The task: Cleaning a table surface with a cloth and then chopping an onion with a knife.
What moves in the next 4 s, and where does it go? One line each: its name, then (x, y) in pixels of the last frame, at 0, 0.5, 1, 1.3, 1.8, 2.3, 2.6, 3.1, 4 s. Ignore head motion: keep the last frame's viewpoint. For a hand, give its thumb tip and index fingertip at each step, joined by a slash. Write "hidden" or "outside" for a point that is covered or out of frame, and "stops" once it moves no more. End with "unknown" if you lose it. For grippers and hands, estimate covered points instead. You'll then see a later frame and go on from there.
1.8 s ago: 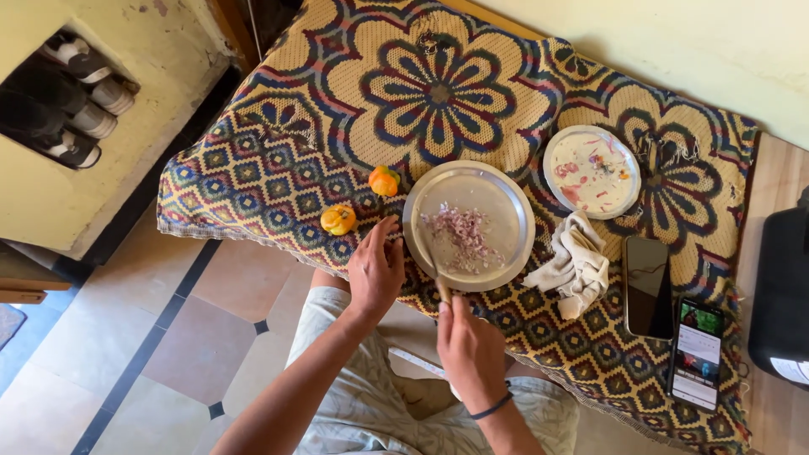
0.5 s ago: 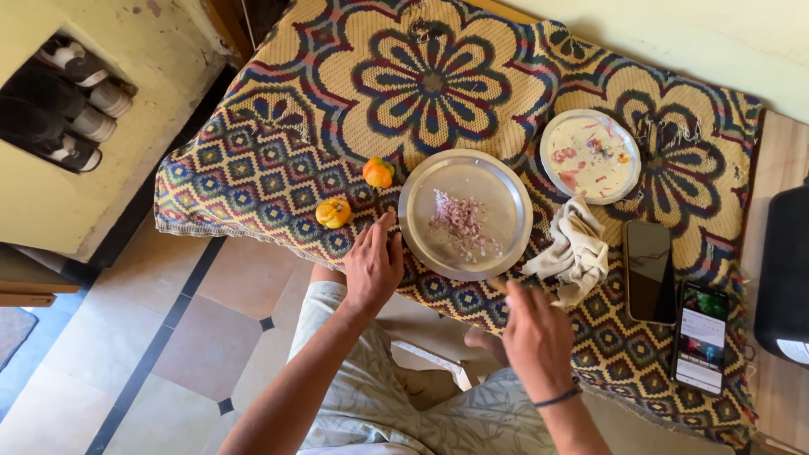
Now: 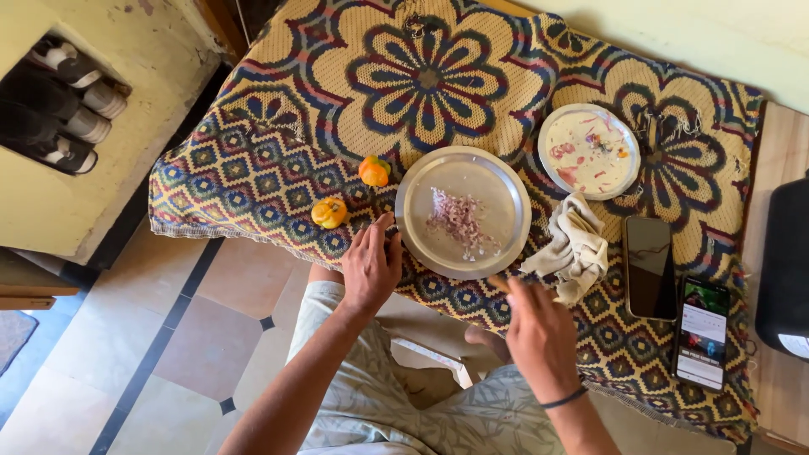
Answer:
wooden-handled knife: (493, 278) (486, 263) (486, 273) (482, 251) (453, 260) (457, 210) (474, 228) (474, 259) (455, 206)
pile of chopped red onion: (459, 219) (459, 219) (459, 219) (459, 219) (459, 219) (458, 205) (462, 208) (472, 212) (471, 206)
left hand: (396, 233)/(388, 214) (425, 260)/(418, 248) (434, 226)/(430, 223) (404, 217)/(416, 208) (404, 228)/(398, 200) stops
right hand: (519, 298)/(519, 278) (514, 299)/(517, 278) (511, 305)/(515, 287) (499, 285)/(502, 269) (481, 287)/(484, 267) (470, 246)/(473, 236) (483, 263)/(487, 248) (493, 282)/(496, 265) (464, 238)/(468, 231)

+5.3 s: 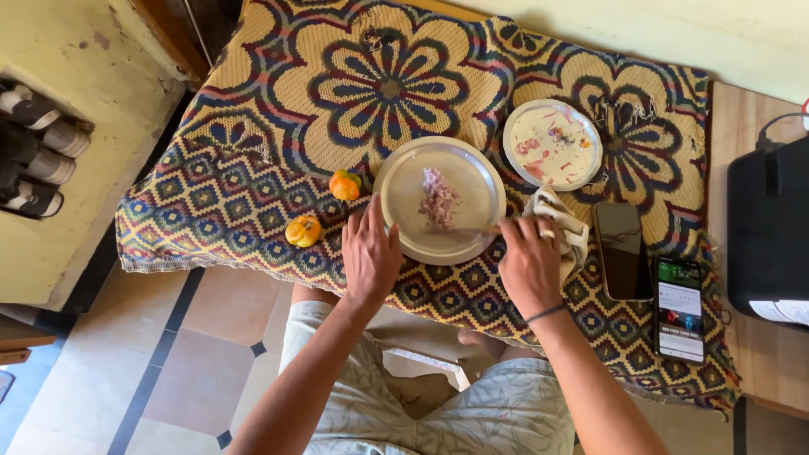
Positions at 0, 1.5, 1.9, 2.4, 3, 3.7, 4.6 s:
wooden-handled knife: (470, 231) (486, 243) (470, 221) (462, 207) (459, 222) (468, 218) (451, 200)
pile of chopped red onion: (437, 200) (441, 203) (441, 193) (444, 186) (452, 186) (456, 190) (456, 180)
left hand: (395, 227)/(375, 195) (389, 225)/(379, 193) (388, 225)/(377, 193) (386, 226)/(376, 196) (387, 228)/(377, 199) (428, 201)/(441, 188) (381, 160)/(399, 145)
right hand: (512, 248)/(504, 225) (517, 256)/(508, 233) (504, 248)/(500, 225) (492, 241)/(492, 215) (463, 241)/(465, 234) (480, 241)/(483, 230) (461, 221)/(462, 216)

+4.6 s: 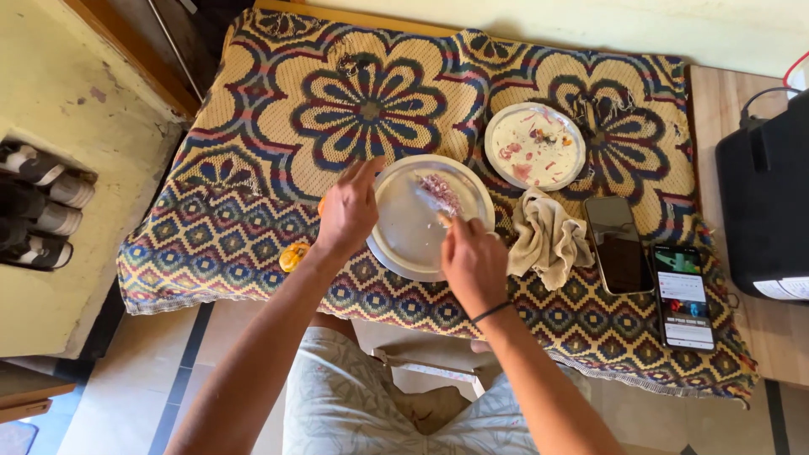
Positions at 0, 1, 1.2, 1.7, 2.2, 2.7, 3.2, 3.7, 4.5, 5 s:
wooden-handled knife: (439, 212) (469, 233) (465, 255) (467, 248) (465, 226) (437, 261) (422, 245) (424, 215) (422, 227) (403, 215)
left hand: (365, 181)/(382, 164) (381, 257)/(368, 227) (382, 257)/(366, 228) (384, 255)/(369, 227) (426, 212)/(424, 208) (397, 200)/(410, 199) (373, 229)/(372, 213) (379, 236)/(369, 233) (377, 243)/(370, 227) (376, 244)/(370, 228)
right hand: (450, 233)/(452, 228) (513, 252)/(504, 230) (501, 264)/(491, 242) (499, 268)/(493, 251) (505, 253)/(496, 224) (484, 279)/(476, 257) (451, 265)/(449, 255) (434, 243)/(434, 232) (431, 248)/(431, 229) (420, 246)/(424, 224)

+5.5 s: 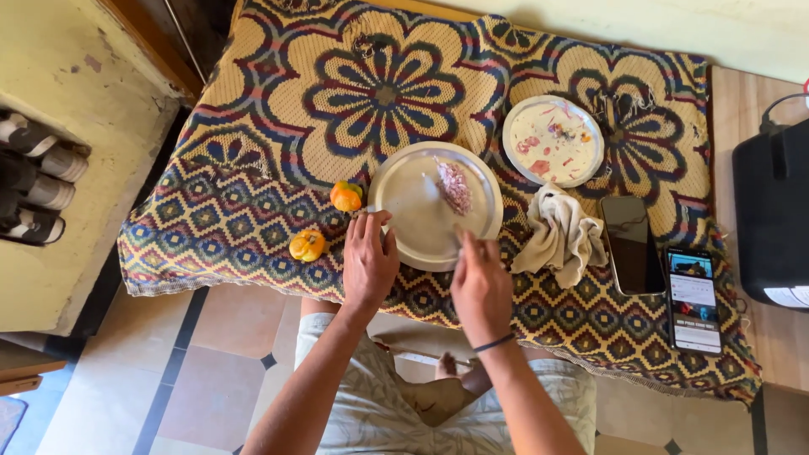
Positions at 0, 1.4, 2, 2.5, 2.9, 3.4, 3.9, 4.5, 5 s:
wooden-handled knife: (454, 224) (480, 221) (443, 215) (464, 216) (463, 217) (459, 219) (486, 250) (449, 246) (457, 253)
large round steel plate: (435, 206) (435, 206) (418, 190) (410, 177) stops
pile of chopped red onion: (454, 187) (454, 187) (432, 169) (427, 158) stops
orange tomato with green patch: (346, 196) (346, 196) (345, 198) (367, 250) (317, 187) stops
yellow-orange ribbed tomato: (307, 245) (307, 245) (307, 245) (307, 245) (310, 246) (313, 248) (429, 249) (431, 251) (419, 241)
left hand: (390, 233)/(385, 217) (373, 242)/(367, 226) (347, 206)/(338, 182) (369, 259)/(361, 235) (331, 191)/(308, 179) (332, 261)/(302, 232) (423, 264)/(425, 234) (424, 261)/(431, 234) (420, 254)/(413, 227)
right hand: (464, 256)/(461, 232) (502, 249)/(505, 236) (447, 242)/(468, 227) (457, 243)/(462, 239) (457, 244)/(461, 241) (455, 244)/(460, 245) (483, 285)/(478, 283) (449, 282)/(460, 254) (452, 286)/(464, 258)

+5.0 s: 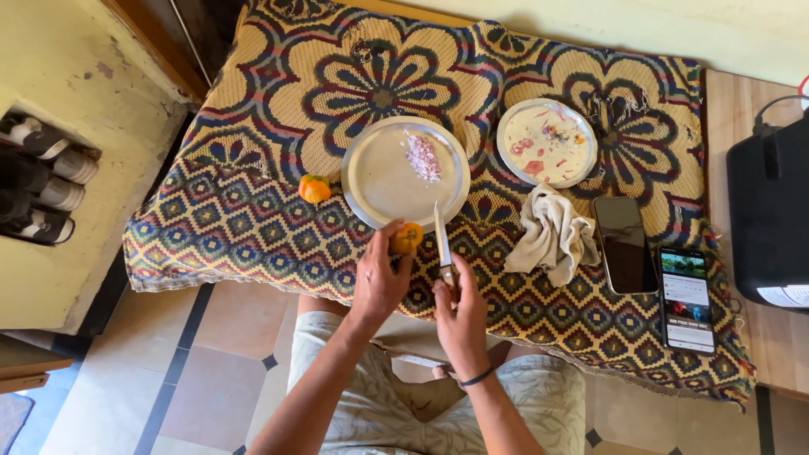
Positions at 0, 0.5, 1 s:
wooden-handled knife: (444, 250) (526, 179) (599, 143)
large round steel plate: (406, 176) (400, 174) (390, 136)
pile of chopped red onion: (422, 157) (419, 156) (407, 117)
yellow-orange ribbed tomato: (406, 238) (404, 227) (400, 180)
left hand: (407, 251)/(399, 224) (392, 234)/(395, 214) (384, 189)/(389, 173)
right hand: (438, 282)/(450, 255) (519, 207)/(526, 201) (574, 172)/(577, 173)

